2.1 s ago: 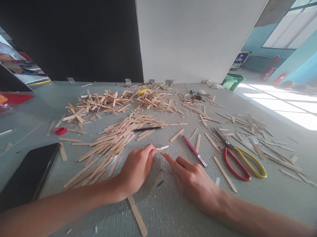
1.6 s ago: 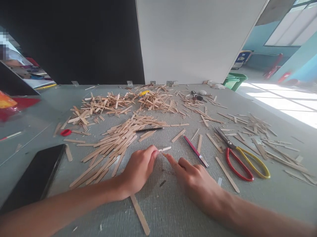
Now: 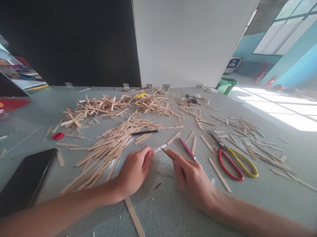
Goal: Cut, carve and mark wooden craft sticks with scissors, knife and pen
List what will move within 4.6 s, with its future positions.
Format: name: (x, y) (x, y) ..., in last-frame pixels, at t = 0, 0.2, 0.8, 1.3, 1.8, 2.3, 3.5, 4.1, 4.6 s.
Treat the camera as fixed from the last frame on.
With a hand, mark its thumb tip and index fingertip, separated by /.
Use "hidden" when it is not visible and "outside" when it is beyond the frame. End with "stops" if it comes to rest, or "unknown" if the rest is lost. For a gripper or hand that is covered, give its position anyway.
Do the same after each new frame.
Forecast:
short wooden craft stick: (159, 149) (163, 152) (163, 157) (164, 162) (164, 162) (164, 158) (157, 145) (159, 151) (159, 152)
yellow utility knife: (170, 156) (180, 152) (177, 155) (175, 160) (174, 161) (176, 157) (171, 160) (172, 165) (173, 166)
left hand: (153, 152)/(151, 163) (156, 154)/(153, 165) (156, 156)/(163, 153) (156, 159)/(161, 161) (158, 160)/(162, 164) (154, 157)/(159, 162) (154, 155)/(150, 166) stops
right hand: (176, 162)/(166, 152) (176, 157)/(172, 151) (172, 160)/(181, 169) (168, 164)/(182, 173) (168, 165)/(181, 172) (171, 160)/(181, 170) (174, 165)/(163, 151) (173, 166)/(160, 158) (173, 165)/(160, 156)

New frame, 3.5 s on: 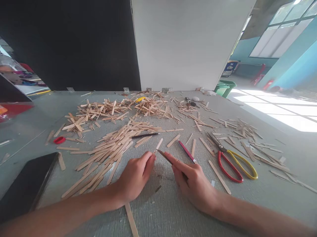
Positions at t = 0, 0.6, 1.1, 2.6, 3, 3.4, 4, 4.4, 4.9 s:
short wooden craft stick: (158, 147) (159, 154) (159, 155) (153, 145) (153, 144) (154, 146) stops
yellow utility knife: (171, 163) (172, 168) (173, 168) (165, 165) (167, 165) (173, 163) stops
left hand: (154, 158)/(150, 169) (155, 159)/(151, 171) (155, 160)/(151, 171) (160, 150)/(161, 162) (159, 150)/(160, 164) (157, 151)/(159, 163) (157, 155)/(158, 169) stops
right hand: (174, 167)/(163, 153) (173, 168)/(161, 161) (173, 168)/(160, 159) (168, 173)/(158, 153) (168, 171)/(159, 152) (173, 166)/(164, 153) stops

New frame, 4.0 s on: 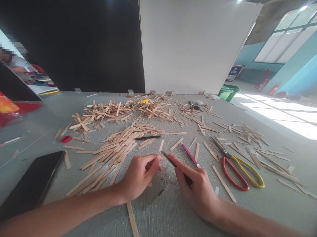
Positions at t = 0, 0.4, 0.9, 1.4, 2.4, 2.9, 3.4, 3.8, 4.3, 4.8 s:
short wooden craft stick: (160, 149) (159, 149) (160, 149) (160, 150) (158, 148) (162, 147) (169, 160) (169, 165) stops
yellow utility knife: (176, 167) (175, 166) (175, 166) (173, 168) (174, 167) (177, 165) (184, 157) (182, 159) (180, 163) (179, 163)
left hand: (161, 158)/(161, 172) (161, 157)/(161, 171) (162, 157)/(160, 172) (161, 158)/(157, 173) (162, 152)/(164, 170) (161, 151)/(162, 166) (165, 157)/(168, 169) (165, 166)/(168, 166) (160, 168)/(168, 171) (161, 165)/(166, 171)
right hand: (177, 169)/(167, 155) (177, 168)/(167, 157) (177, 169)/(166, 156) (175, 172)/(163, 159) (173, 170)/(164, 156) (175, 165)/(165, 155) (176, 158)/(174, 159) (175, 161)/(185, 172) (173, 165)/(185, 176) (173, 165)/(184, 176)

